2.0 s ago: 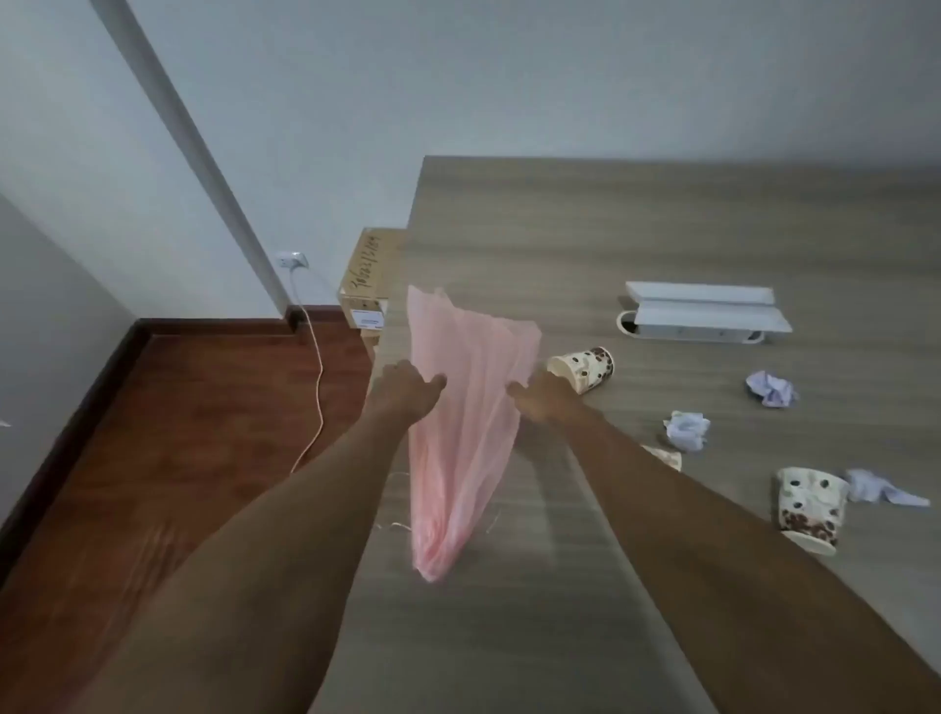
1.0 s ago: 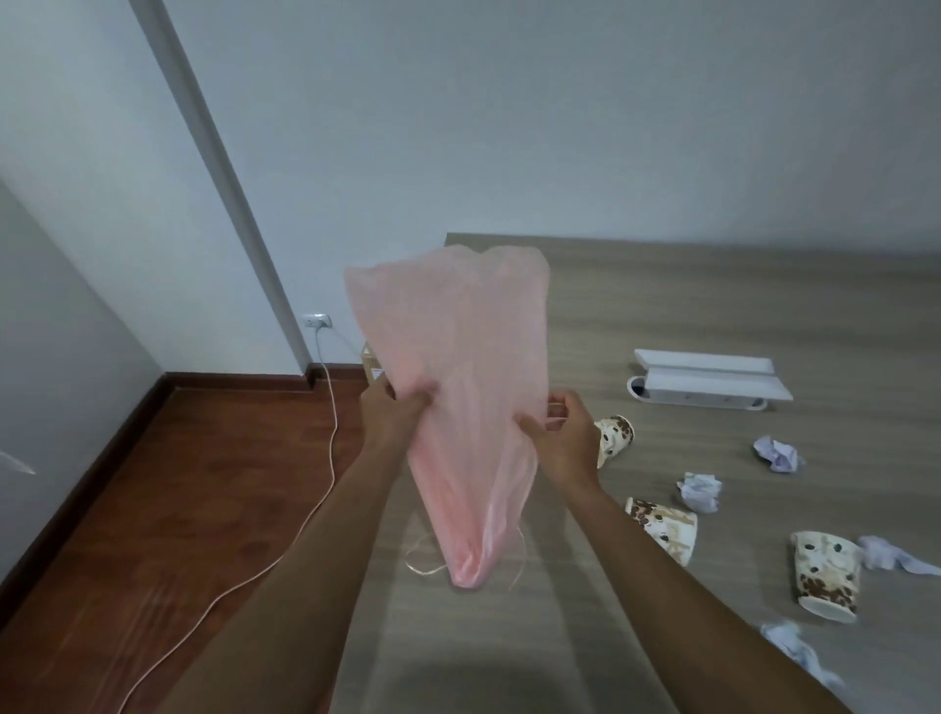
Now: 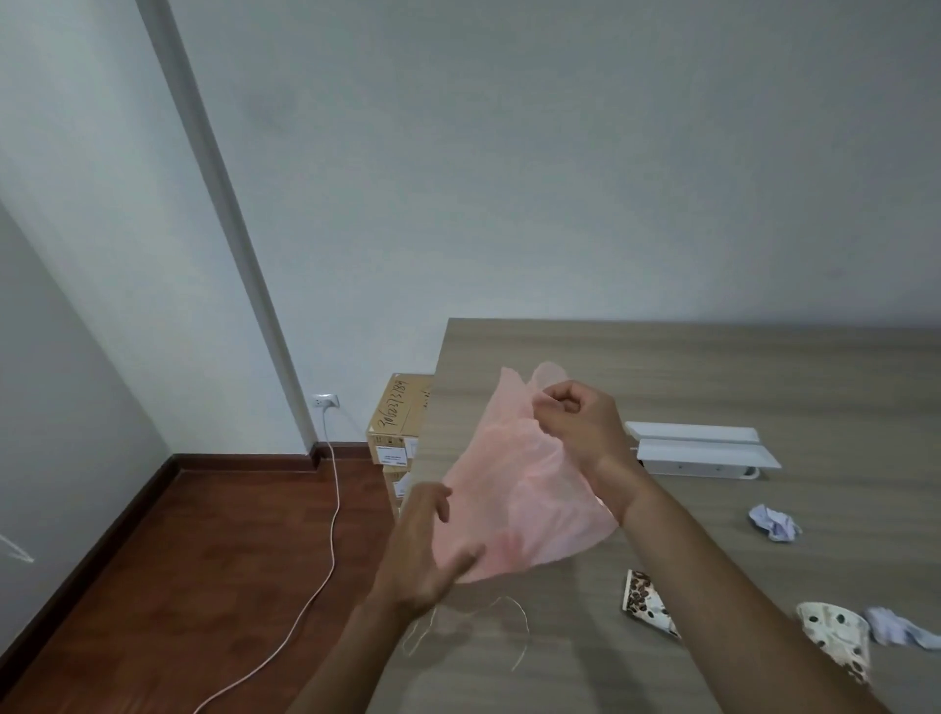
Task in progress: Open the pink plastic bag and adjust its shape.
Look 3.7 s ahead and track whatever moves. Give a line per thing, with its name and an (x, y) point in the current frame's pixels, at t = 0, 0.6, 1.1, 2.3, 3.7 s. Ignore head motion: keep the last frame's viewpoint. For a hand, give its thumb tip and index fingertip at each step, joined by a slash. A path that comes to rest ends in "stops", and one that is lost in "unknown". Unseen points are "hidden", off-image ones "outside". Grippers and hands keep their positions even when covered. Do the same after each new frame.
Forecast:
pink plastic bag: (518, 493) (497, 482) (481, 482) (488, 550) (499, 539)
left hand: (484, 539)/(449, 521) (410, 455)/(432, 436) (410, 408)/(428, 425) (453, 399)/(466, 411) (433, 408)/(436, 406)
right hand: (538, 406)/(538, 409) (544, 447)/(552, 430) (542, 423)/(528, 418) (551, 517)/(547, 503) (554, 458)/(544, 463)

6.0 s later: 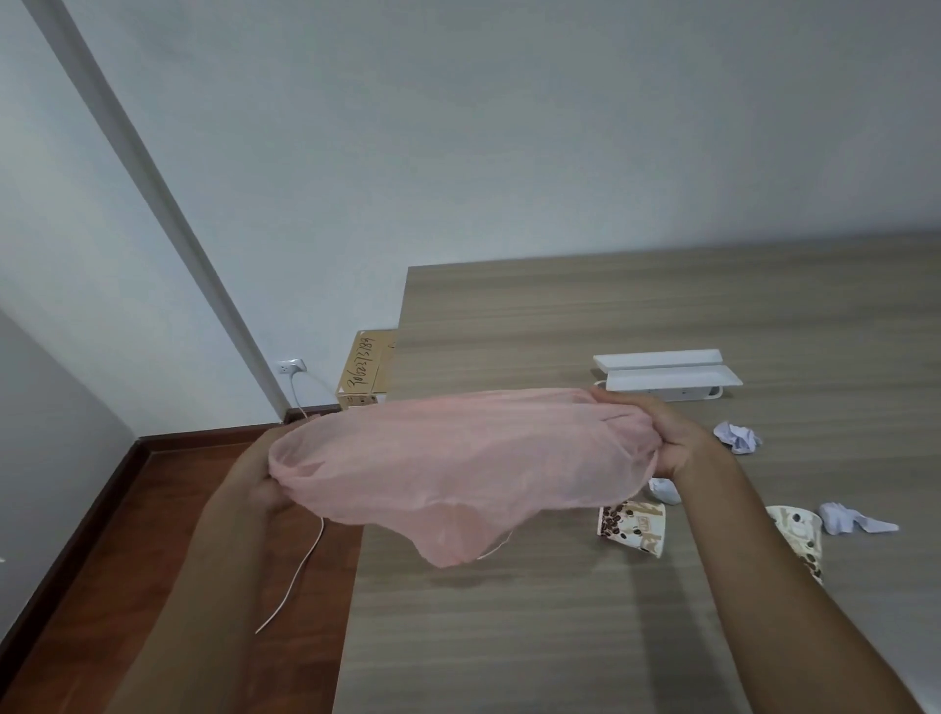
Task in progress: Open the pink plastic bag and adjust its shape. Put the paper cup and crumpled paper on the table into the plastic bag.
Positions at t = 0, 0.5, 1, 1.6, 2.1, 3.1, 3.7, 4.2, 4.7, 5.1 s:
pink plastic bag: (463, 464) (479, 466) (534, 490) (514, 514) (481, 472) (486, 529) (489, 550) (499, 564) (495, 573) (531, 601)
patterned paper cup: (632, 526) (632, 526) (632, 526) (632, 526) (632, 526) (632, 526) (632, 526) (632, 526) (632, 526) (737, 553)
right hand: (587, 401)/(577, 413) (600, 406)/(594, 402) (581, 412)/(589, 417) (581, 361)/(598, 359) (546, 537)/(544, 466) (584, 567)/(537, 536) (496, 482)/(532, 413) (521, 615)/(496, 556) (661, 484)/(658, 463) (651, 554)/(647, 498)

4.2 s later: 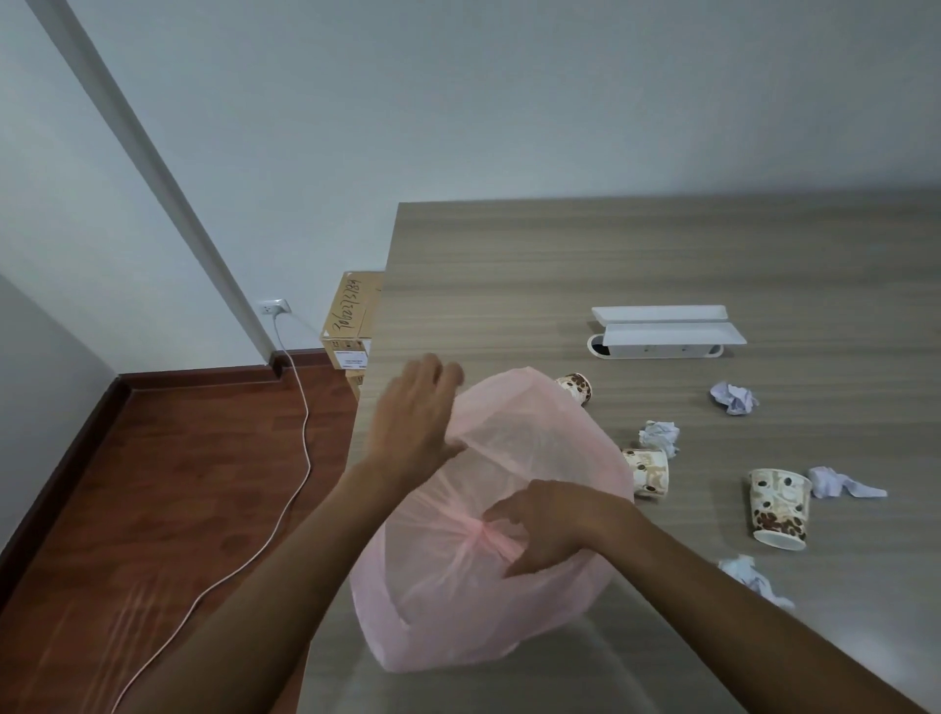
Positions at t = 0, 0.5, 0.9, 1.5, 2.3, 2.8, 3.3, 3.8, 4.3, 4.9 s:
pink plastic bag: (482, 523) (478, 532) (513, 561) (539, 568) (535, 503) (537, 498) (581, 515) (625, 523) (625, 515) (633, 519)
patterned paper cup: (645, 473) (645, 473) (680, 506) (755, 536) hidden hidden hidden (591, 558) stops
patterned paper cup: (573, 389) (573, 389) (573, 389) (573, 389) (571, 394) (565, 398) (617, 420) (645, 500) stops
crumpled white paper: (659, 437) (659, 437) (659, 437) (659, 437) (659, 437) (659, 437) (659, 437) (659, 437) (662, 426) (703, 386)
left hand: (460, 442)/(452, 389) (428, 423)/(420, 420) (413, 453)/(417, 450) (444, 471)/(439, 470) (450, 417)/(448, 411) (448, 420)/(448, 414) (495, 423)/(489, 422) (533, 436)/(528, 432) (534, 441)/(528, 437) (543, 437)/(537, 432)
right hand: (502, 574)/(480, 513) (656, 445)/(655, 424) (638, 513)/(639, 457) (629, 509)/(651, 458) (591, 404)/(578, 382) (570, 418)/(574, 385) (668, 441)/(680, 422) (661, 483)/(650, 479) (678, 433)/(671, 407) (744, 397)/(758, 377)

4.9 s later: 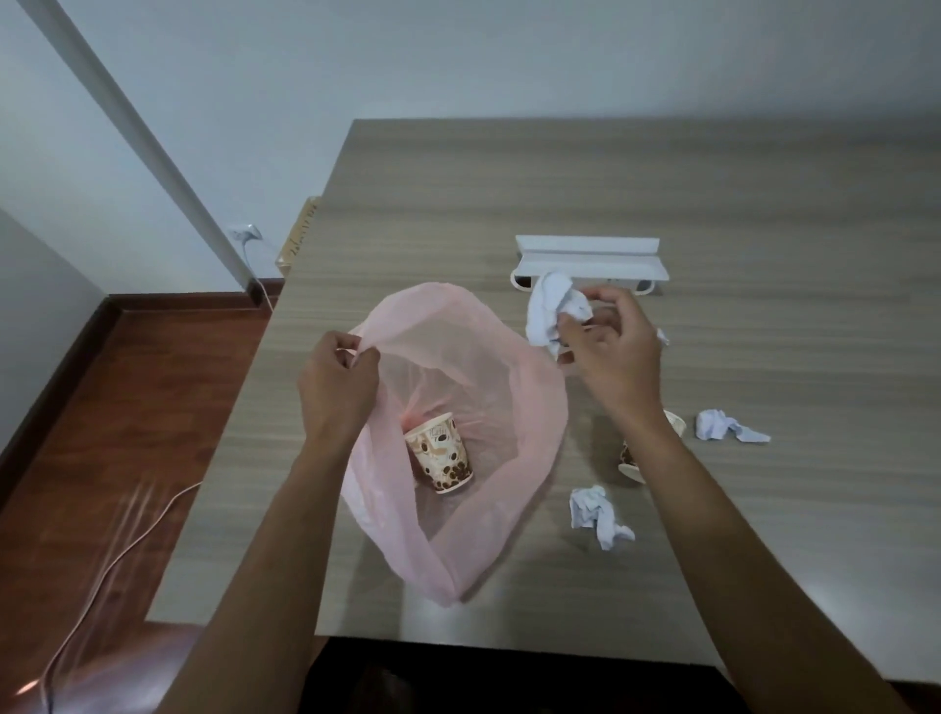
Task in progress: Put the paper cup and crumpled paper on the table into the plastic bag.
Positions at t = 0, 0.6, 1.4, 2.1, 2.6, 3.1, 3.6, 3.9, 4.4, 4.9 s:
pink plastic bag: (453, 436) (443, 432) (483, 405) (531, 432) (552, 436) (579, 443) (580, 431) (592, 429) (638, 431) (629, 416)
patterned paper cup: (651, 445) (651, 445) (651, 445) (651, 445) (651, 445) (649, 435) (550, 399) (633, 463) stops
crumpled white paper: (556, 311) (487, 385) stops
crumpled white paper: (597, 515) (597, 515) (591, 508) (579, 392) (573, 384) (568, 376) (563, 368) stops
twisted crumpled white paper: (726, 427) (726, 427) (726, 427) (726, 427) (726, 427) (726, 427) (726, 427) (726, 427) (707, 422) (709, 432)
left hand: (365, 349)/(361, 345) (347, 345)/(344, 342) (377, 376)/(380, 382) (423, 393)/(422, 397) (469, 392)/(465, 398) (486, 413)/(484, 416) (477, 397)/(473, 395) (491, 394)/(491, 394) (596, 367)/(603, 376) (524, 357)/(524, 361)
right hand: (563, 317)/(581, 297) (557, 433)/(585, 392) (590, 518)/(593, 485) (586, 374)/(588, 357) (698, 407)/(687, 414) (640, 443)/(648, 449) (598, 430)/(597, 415) (574, 390)/(556, 375) (725, 428)/(734, 396) (731, 456)/(733, 458)

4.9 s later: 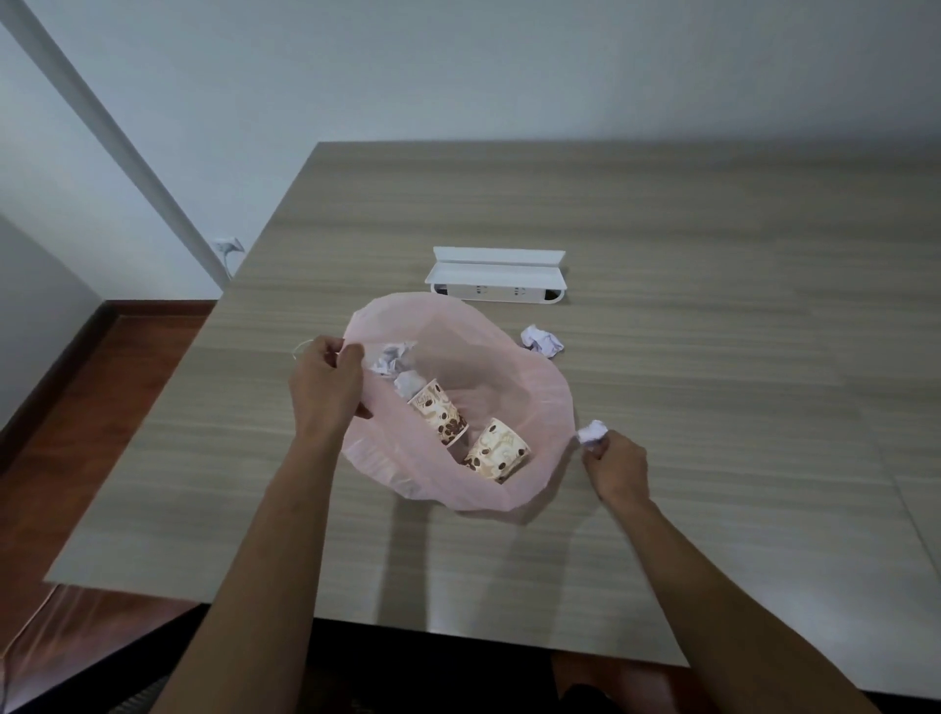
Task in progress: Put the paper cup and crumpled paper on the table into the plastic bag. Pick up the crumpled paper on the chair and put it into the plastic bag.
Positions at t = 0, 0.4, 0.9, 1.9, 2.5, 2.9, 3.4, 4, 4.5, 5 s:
pink plastic bag: (456, 405) (467, 410) (474, 411) (473, 408) (466, 405) (470, 409) (467, 413) (444, 402) (456, 400) (456, 400)
twisted crumpled white paper: (593, 433) (582, 403) (584, 434) (454, 377) stops
crumpled white paper ball: (541, 342) (541, 342) (541, 342) (541, 342) (553, 352) (574, 328) (469, 383) (477, 388) stops
black mesh office chair: (390, 670) (390, 670) (390, 670) (390, 670) (390, 670) (390, 670) (390, 670) (390, 670) (390, 670) (355, 673)
left hand: (352, 348)/(356, 352) (375, 361)/(378, 363) (388, 361)/(392, 365) (403, 344)/(411, 351) (407, 342)/(414, 352) (395, 352)/(400, 355) (376, 365)/(371, 367) (395, 419)/(376, 400) (367, 543)/(317, 525) outside
right hand: (592, 452)/(596, 455) (571, 438)/(583, 401) (579, 443)/(584, 436) (563, 326)/(562, 321) (536, 359)/(539, 352) (562, 328)/(570, 312) (453, 375)/(471, 361) (465, 433)/(476, 423) (460, 549)/(491, 564) outside/(471, 698)

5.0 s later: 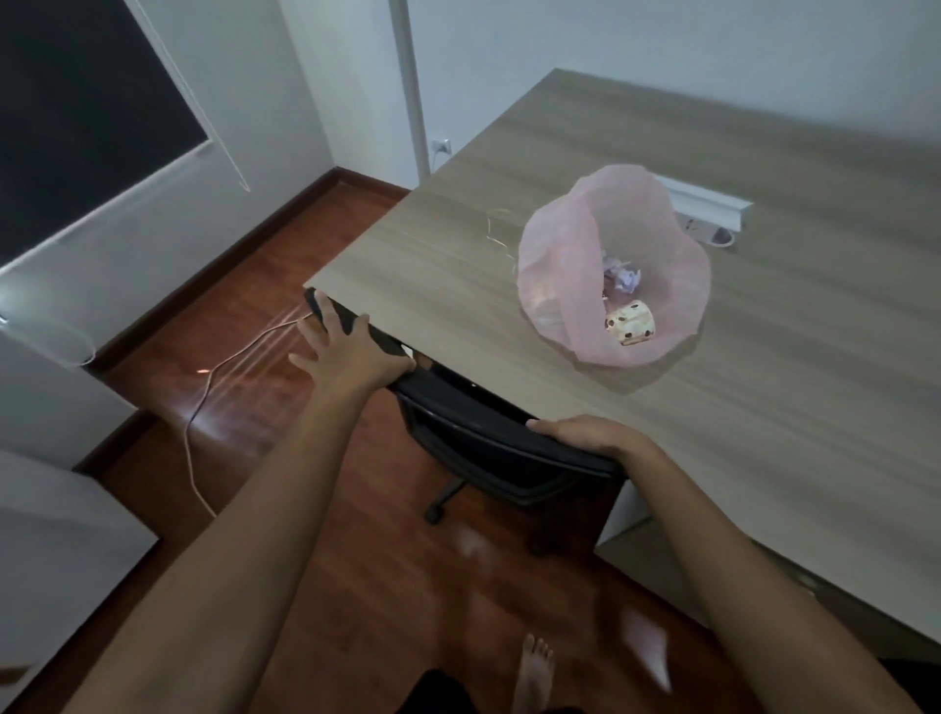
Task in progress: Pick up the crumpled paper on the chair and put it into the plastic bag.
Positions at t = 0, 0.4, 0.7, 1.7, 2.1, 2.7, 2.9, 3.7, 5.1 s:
pink plastic bag: (613, 268) (613, 268) (613, 268) (613, 268) (613, 268) (611, 266) (602, 271) (472, 260) (487, 270)
black mesh office chair: (463, 420) (443, 443) (402, 465) (326, 480) (310, 482) stops
left hand: (416, 364)/(366, 318) (363, 390)/(304, 327) (295, 409)/(247, 343) (161, 420)/(116, 360) (311, 333)/(274, 308) (600, 294)/(566, 301) (547, 298)/(541, 304) (397, 298)/(391, 306) (403, 315)/(403, 322)
right hand: (525, 419)/(552, 436) (473, 468)/(504, 486) (392, 524)/(415, 533) (380, 469)/(383, 482) (499, 359)/(497, 358) (681, 317)/(709, 315) (657, 320)/(671, 304) (515, 308)/(514, 317) (451, 480)/(455, 475)

